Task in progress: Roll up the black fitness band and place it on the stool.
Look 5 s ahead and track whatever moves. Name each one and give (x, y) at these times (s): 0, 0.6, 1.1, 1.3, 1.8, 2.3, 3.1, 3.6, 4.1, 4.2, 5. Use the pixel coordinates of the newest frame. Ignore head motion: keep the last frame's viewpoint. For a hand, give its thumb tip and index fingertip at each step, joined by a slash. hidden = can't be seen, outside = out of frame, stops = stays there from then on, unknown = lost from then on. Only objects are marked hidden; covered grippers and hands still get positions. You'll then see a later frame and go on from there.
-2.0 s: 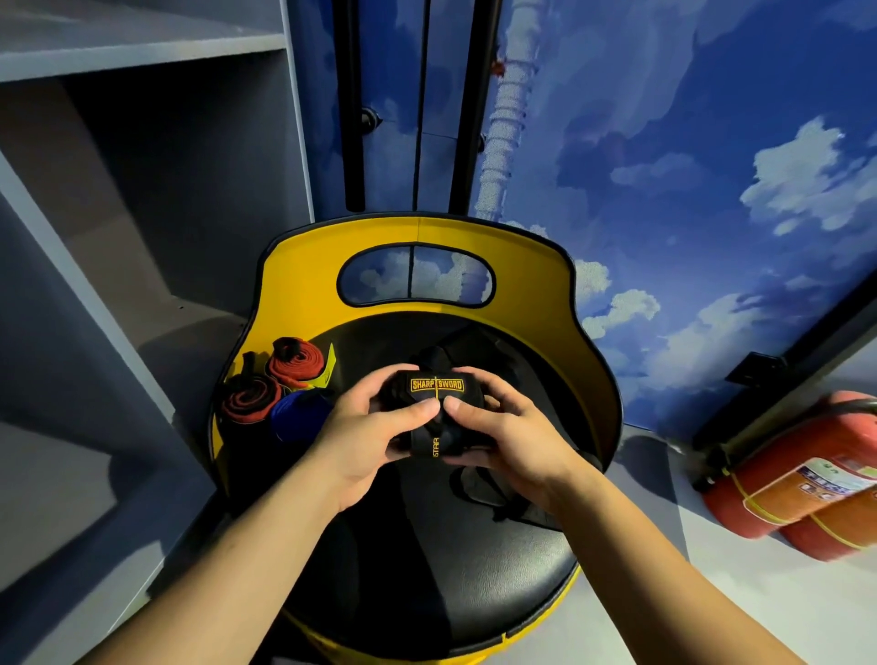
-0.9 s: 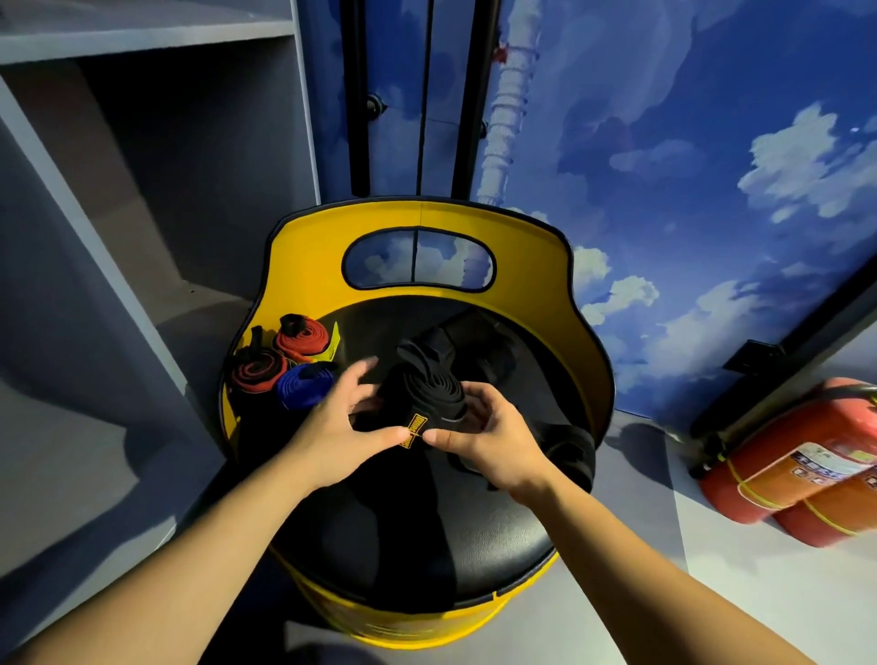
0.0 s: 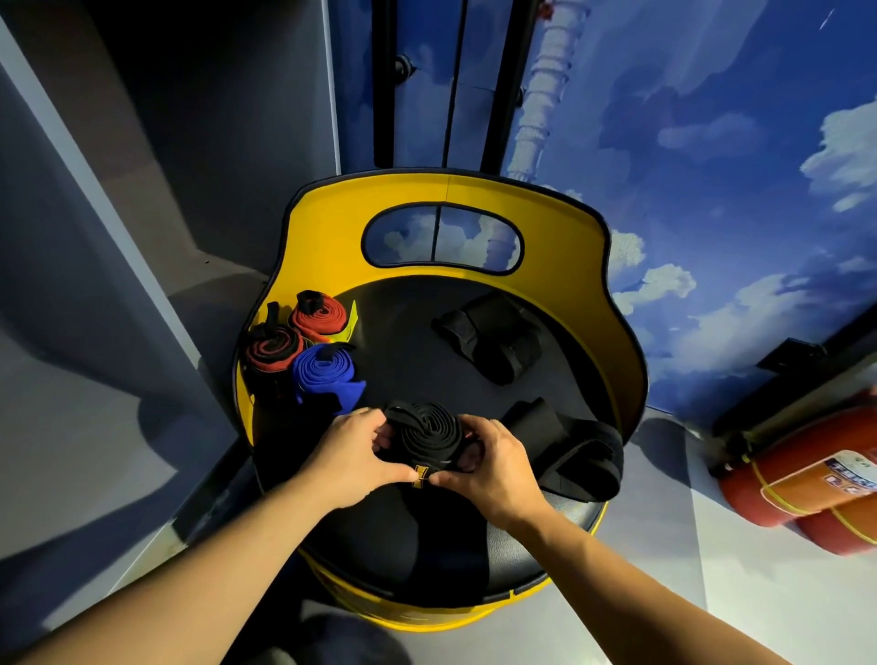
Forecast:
rolled black band with yellow Sharp Sword label: (425, 436) (424, 435) (413, 351) (396, 324) (373, 337) (373, 340) (376, 336) (379, 355) stops
black XUEYING wrist wrap: (569, 450) (569, 450) (569, 450) (569, 450) (569, 450) (569, 450) (569, 450) (569, 450) (569, 450) (569, 450) (557, 435)
left hand: (416, 478)/(399, 438) (426, 470)/(407, 426) (410, 381)/(390, 343) (396, 345)/(365, 316) (379, 345)/(350, 323) (376, 344)/(348, 326) (380, 345)/(370, 342) (435, 432)/(441, 434) (489, 452)/(492, 460) (503, 450)/(503, 450) (526, 412)/(524, 403)
right hand: (430, 482)/(455, 413) (435, 474)/(448, 408) (428, 392)/(450, 342) (408, 355)/(428, 312) (386, 368)/(401, 329) (376, 370)/(393, 337) (407, 354)/(414, 337) (486, 451)/(482, 449) (584, 490)/(578, 484) (594, 472)/(593, 454) (579, 425)/(580, 414)

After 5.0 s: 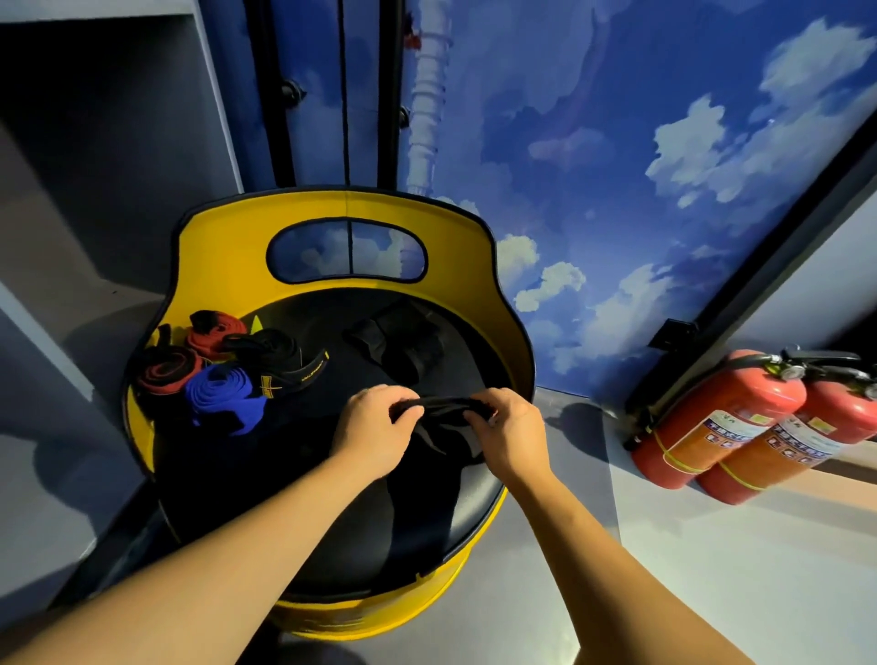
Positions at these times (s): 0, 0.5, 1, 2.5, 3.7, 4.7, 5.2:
black XUEYING wrist wrap: (445, 422) (376, 360) (347, 377) (335, 302) (332, 326) (337, 421) (326, 390)
left hand: (415, 404)/(416, 396) (330, 306)/(332, 308) (255, 285)/(255, 293) (223, 159)/(224, 153) (281, 111)/(300, 104) (314, 318)/(309, 312) (302, 331)/(295, 326)
right hand: (467, 411)/(468, 401) (442, 388)/(438, 382) (430, 349)/(426, 351) (424, 342)/(409, 339) (408, 114)/(412, 144) (353, 312)/(353, 315) (406, 364)/(417, 343)

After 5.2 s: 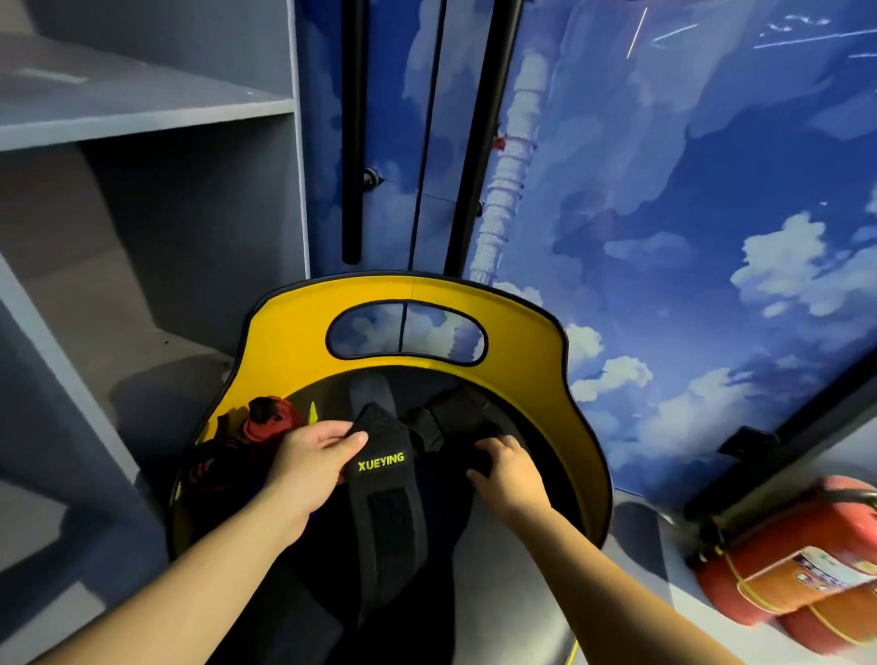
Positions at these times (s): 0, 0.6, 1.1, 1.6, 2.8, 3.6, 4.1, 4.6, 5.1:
black XUEYING wrist wrap: (386, 507) (386, 504) (390, 496) (382, 481) (390, 468) (385, 477) (383, 517) (401, 487) (412, 494)
black XUEYING wrist wrap: (460, 420) (471, 427) (464, 421) (452, 414) (474, 411) (515, 422) (463, 504) (485, 507) (528, 509)
left hand: (367, 436)/(358, 426) (363, 436)/(359, 428) (351, 428)/(368, 417) (415, 436)/(394, 397) (417, 435)/(400, 374) (453, 398)/(399, 306) (447, 422)/(417, 324) (391, 362)/(407, 326) (412, 294)/(428, 238)
right hand: (469, 473)/(479, 446) (507, 450)/(512, 448) (502, 435)/(492, 435) (490, 432)/(479, 434) (488, 357)/(485, 358) (547, 390)/(538, 378) (525, 389)/(518, 378) (546, 370)/(529, 373) (641, 304)/(595, 285)

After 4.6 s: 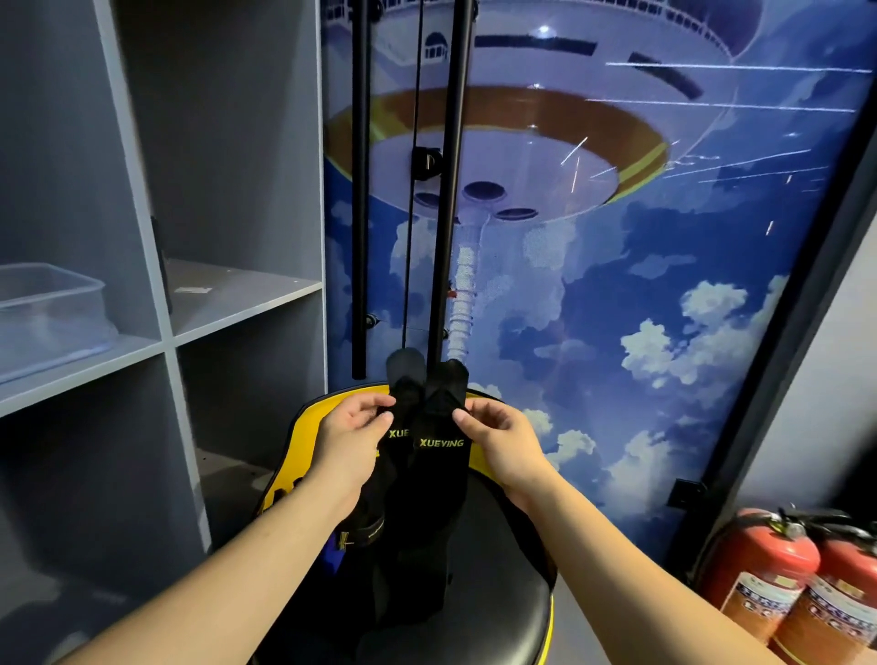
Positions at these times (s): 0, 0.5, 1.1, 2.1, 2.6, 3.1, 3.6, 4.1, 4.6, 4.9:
black XUEYING wrist wrap: (397, 473) (401, 463) (423, 460) (433, 451) (433, 460) (429, 497) (419, 586) (424, 566) (418, 551) (426, 578)
black XUEYING wrist wrap: (436, 480) (445, 463) (438, 453) (438, 451) (433, 460) (429, 497) (419, 586) (424, 566) (418, 551) (426, 578)
left hand: (390, 418)/(396, 401) (396, 386)/(400, 366) (400, 372)/(418, 351) (408, 364)/(431, 346) (408, 363)/(413, 352) (413, 380)/(419, 385) (404, 480)/(405, 479) (403, 476)/(399, 476) (398, 478)/(398, 472) (402, 481)/(404, 475)
right hand: (454, 414)/(447, 415) (465, 381)/(456, 377) (450, 352)/(452, 349) (434, 355)/(435, 352) (450, 354)/(450, 347) (462, 378)/(464, 393) (433, 474)/(441, 490) (433, 471)/(440, 481) (437, 488)/(438, 473) (440, 493)/(441, 478)

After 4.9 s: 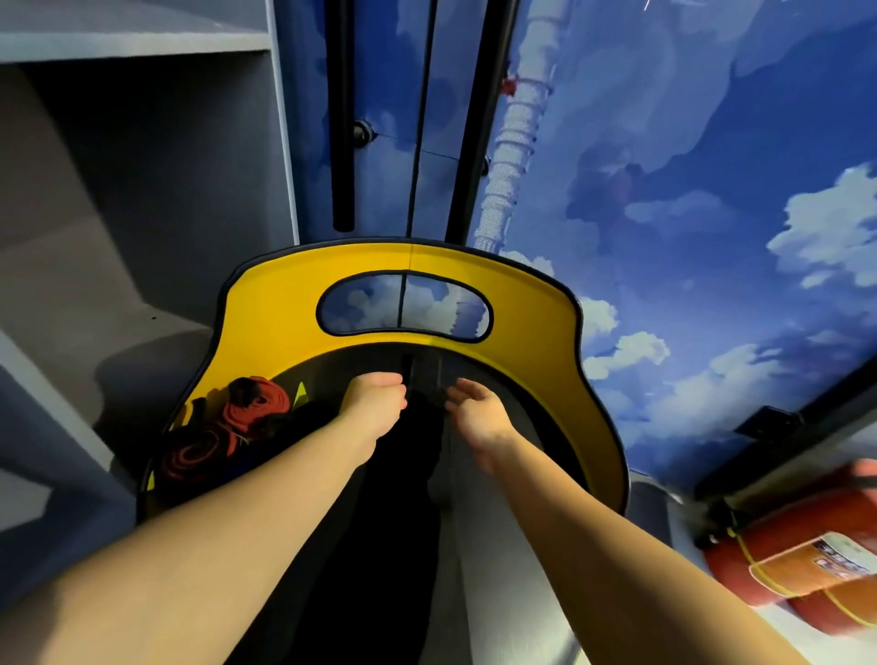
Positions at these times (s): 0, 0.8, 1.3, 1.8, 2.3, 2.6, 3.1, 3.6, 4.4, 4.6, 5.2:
left hand: (401, 393)/(404, 381) outside/(362, 656) outside outside outside outside outside outside (392, 630)/(388, 638) (401, 657)/(395, 638) (388, 638)/(384, 612)
right hand: (455, 410)/(457, 387) outside/(476, 638) outside outside outside outside outside outside (459, 638)/(466, 642) (445, 664)/(453, 639) (452, 648)/(459, 626)

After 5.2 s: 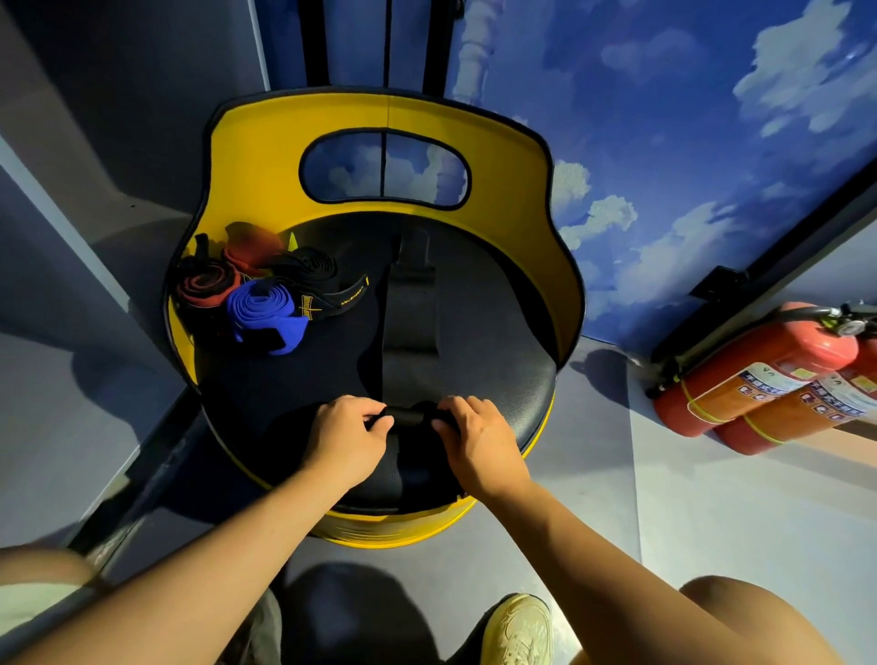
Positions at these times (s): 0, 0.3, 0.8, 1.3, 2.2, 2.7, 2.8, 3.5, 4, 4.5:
left hand: (385, 415)/(382, 402) (385, 403)/(381, 393) (382, 399)/(386, 388) (385, 397)/(382, 376) (383, 388)/(378, 368) (392, 414)/(382, 383) (389, 415)/(379, 390) (385, 381)/(383, 375) (393, 401)/(384, 398) (392, 386)/(390, 371)
right hand: (436, 417)/(441, 408) (439, 398)/(448, 400) (431, 406)/(438, 391) (427, 402)/(437, 389) (437, 382)/(446, 381) (439, 413)/(443, 391) (436, 416)/(441, 393) (429, 381)/(440, 375) (435, 380)/(445, 389) (435, 374)/(448, 392)

